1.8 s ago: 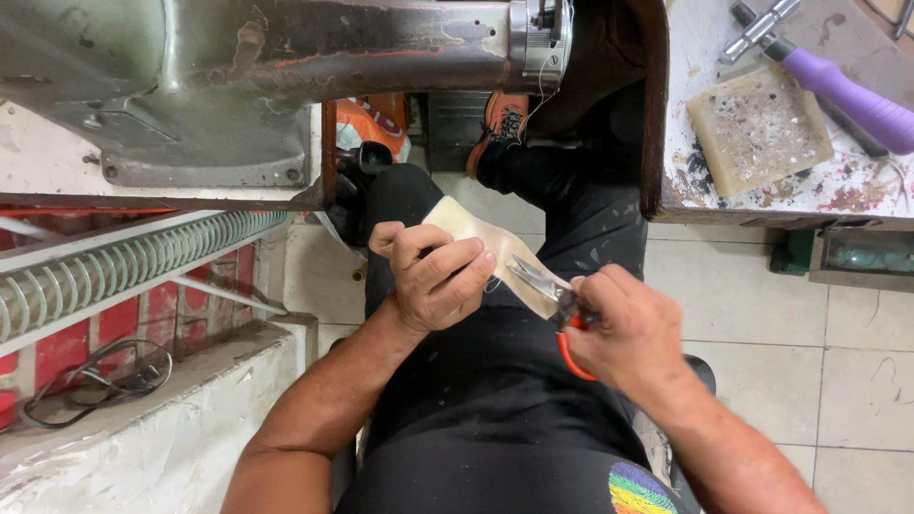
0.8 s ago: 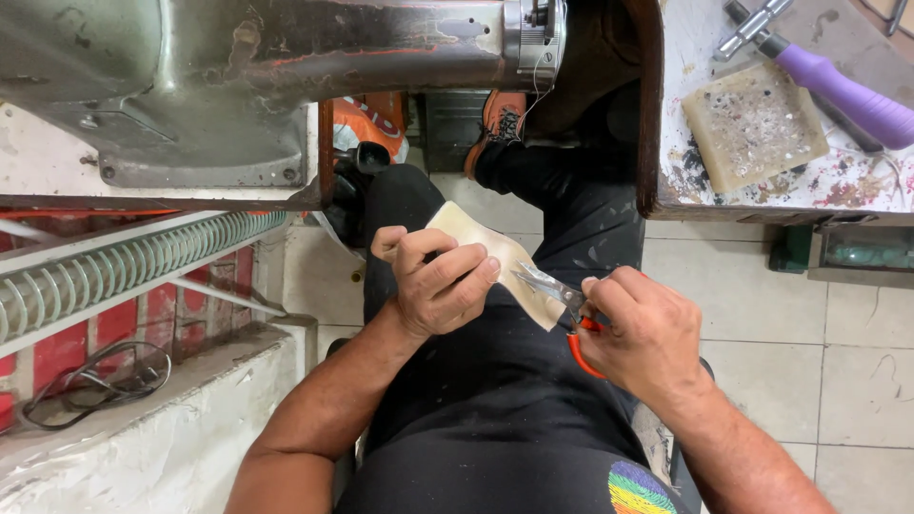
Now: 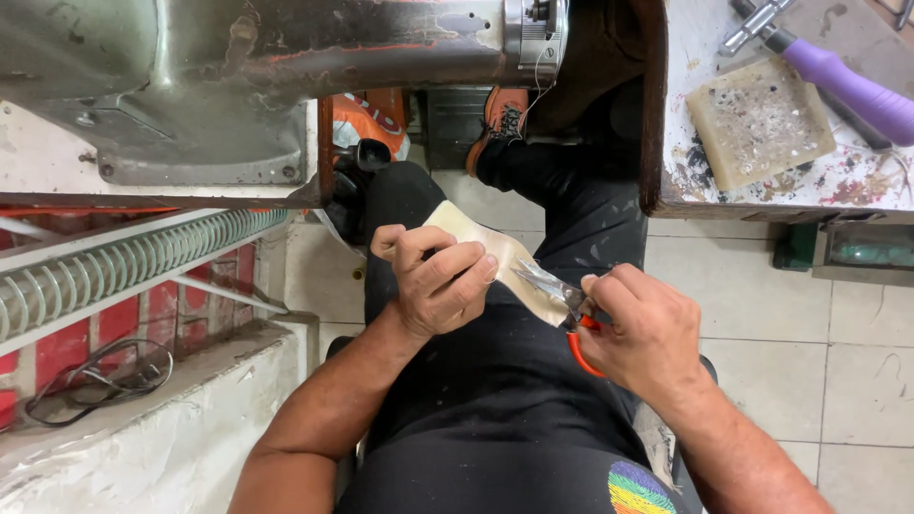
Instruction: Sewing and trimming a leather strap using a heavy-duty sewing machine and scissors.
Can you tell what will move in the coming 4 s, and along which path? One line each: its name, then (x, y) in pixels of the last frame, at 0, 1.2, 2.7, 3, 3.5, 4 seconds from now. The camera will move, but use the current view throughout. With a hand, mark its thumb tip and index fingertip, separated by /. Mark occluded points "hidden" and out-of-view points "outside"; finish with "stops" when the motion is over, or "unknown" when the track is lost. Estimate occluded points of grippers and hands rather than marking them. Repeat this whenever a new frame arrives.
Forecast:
orange-handled scissors: (571, 301) (572, 298) (671, 289) (572, 294) (566, 291) (576, 296)
right hand: (580, 306)/(594, 300) (578, 303)/(590, 297) (636, 267)/(659, 259) (575, 303)/(586, 285) (568, 298)/(574, 279) (588, 306)/(594, 295)

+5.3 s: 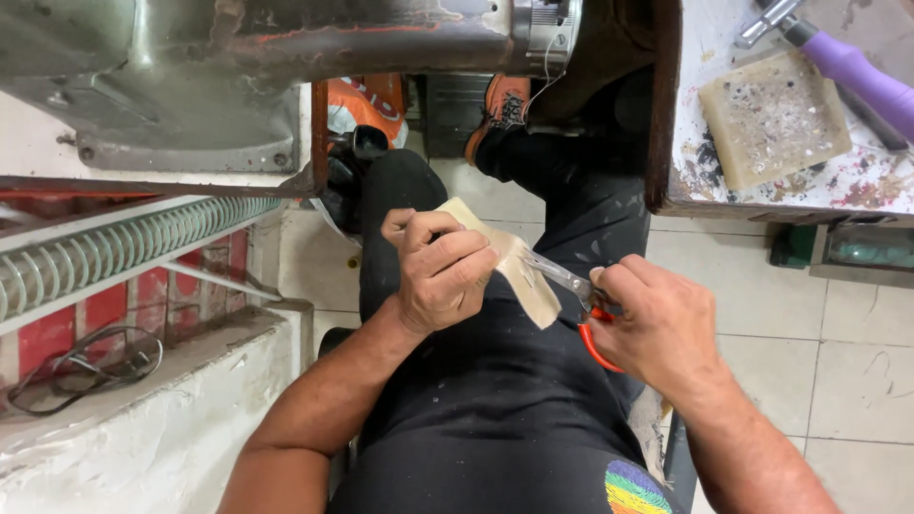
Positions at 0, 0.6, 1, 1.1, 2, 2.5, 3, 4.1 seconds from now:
beige leather strap: (504, 251) (504, 253) (512, 261) (509, 259) (510, 249) (513, 264) (509, 205) (519, 245)
orange-handled scissors: (587, 293) (578, 290) (580, 270) (584, 294) (558, 295) (772, 216) (867, 12) (861, 41)
purple-handled hammer: (841, 61) (841, 61) (841, 61) (841, 61) (841, 61) (841, 61) (835, 8) (855, 6)
left hand: (497, 254)/(501, 263) (495, 256)/(499, 265) (501, 266)/(507, 273) (496, 263)/(503, 270) (499, 257)/(503, 265) (489, 252)/(500, 268) (495, 226)/(490, 218) (525, 276)/(523, 261)
right hand: (589, 302)/(605, 291) (584, 302)/(600, 298) (578, 283)/(588, 262) (584, 300)/(596, 287) (558, 303)/(568, 296) (731, 203)/(779, 192) (821, 103)/(848, 65) (531, 249)/(532, 264)

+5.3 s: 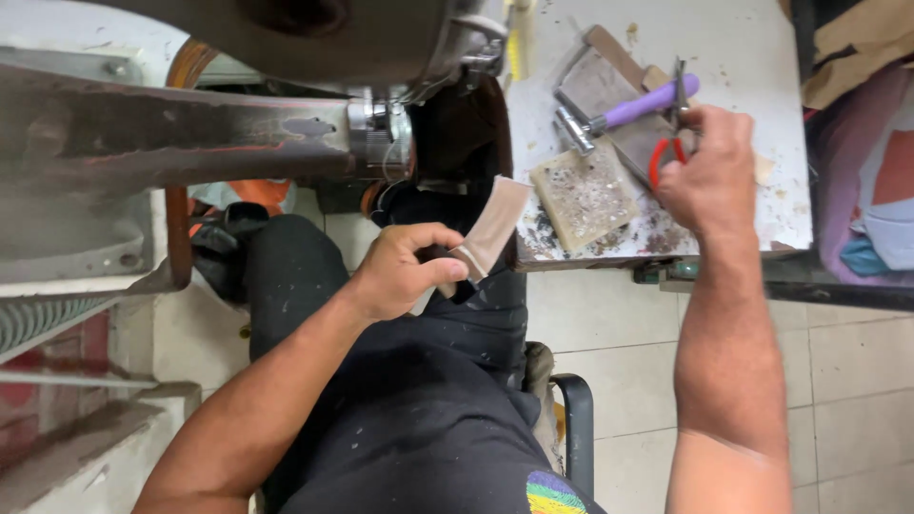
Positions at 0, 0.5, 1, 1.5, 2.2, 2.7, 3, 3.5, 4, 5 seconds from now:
beige leather strap: (481, 243) (494, 262) (483, 278) (480, 295) (475, 286) (476, 295) (472, 285) (545, 214) stops
orange-handled scissors: (677, 131) (553, 276) (536, 290) (513, 306) (524, 296) (504, 308) (509, 304) (591, 273) (584, 268) (572, 267)
left hand: (466, 268)/(468, 260) (478, 280)/(481, 265) (470, 285)/(476, 274) (471, 298)/(478, 290) (458, 287)/(466, 280) (466, 294)/(473, 289) (457, 288)/(464, 280) (527, 237)/(520, 217) (532, 238)/(529, 222) (525, 239)/(529, 227)
right hand: (680, 160)/(685, 119) (552, 293)/(550, 267) (550, 300)/(542, 287) (508, 309)/(512, 287) (541, 306)/(531, 294) (507, 309)/(509, 292) (524, 307)/(520, 295) (580, 288)/(594, 270) (575, 288)/(580, 269) (561, 289)/(568, 274)

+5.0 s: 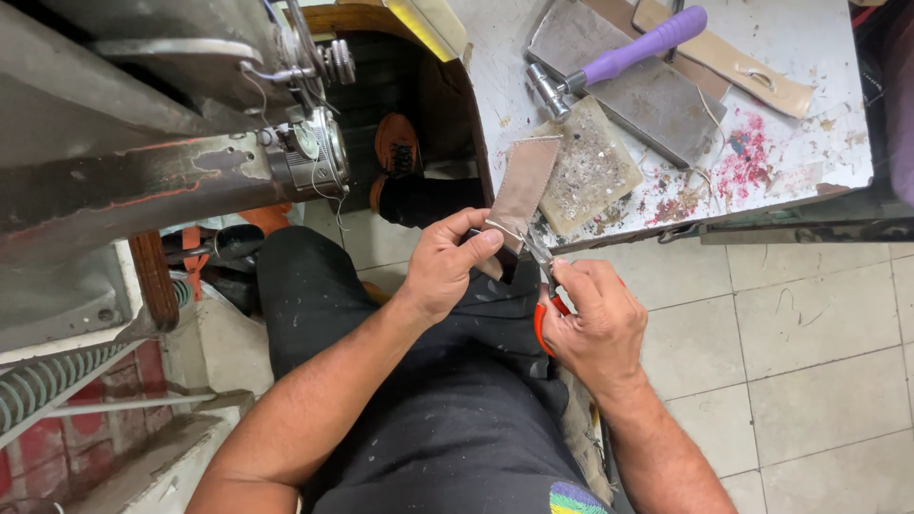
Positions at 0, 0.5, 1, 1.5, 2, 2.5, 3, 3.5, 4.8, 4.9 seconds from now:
right hand: (550, 282)/(553, 267) (550, 283)/(550, 266) (541, 285)/(547, 265) (531, 271)/(549, 254) (547, 282)/(545, 267) (528, 279)/(538, 258) (547, 277)/(543, 264) (529, 272)/(549, 254) (545, 279)/(544, 261) (544, 272)/(546, 256)

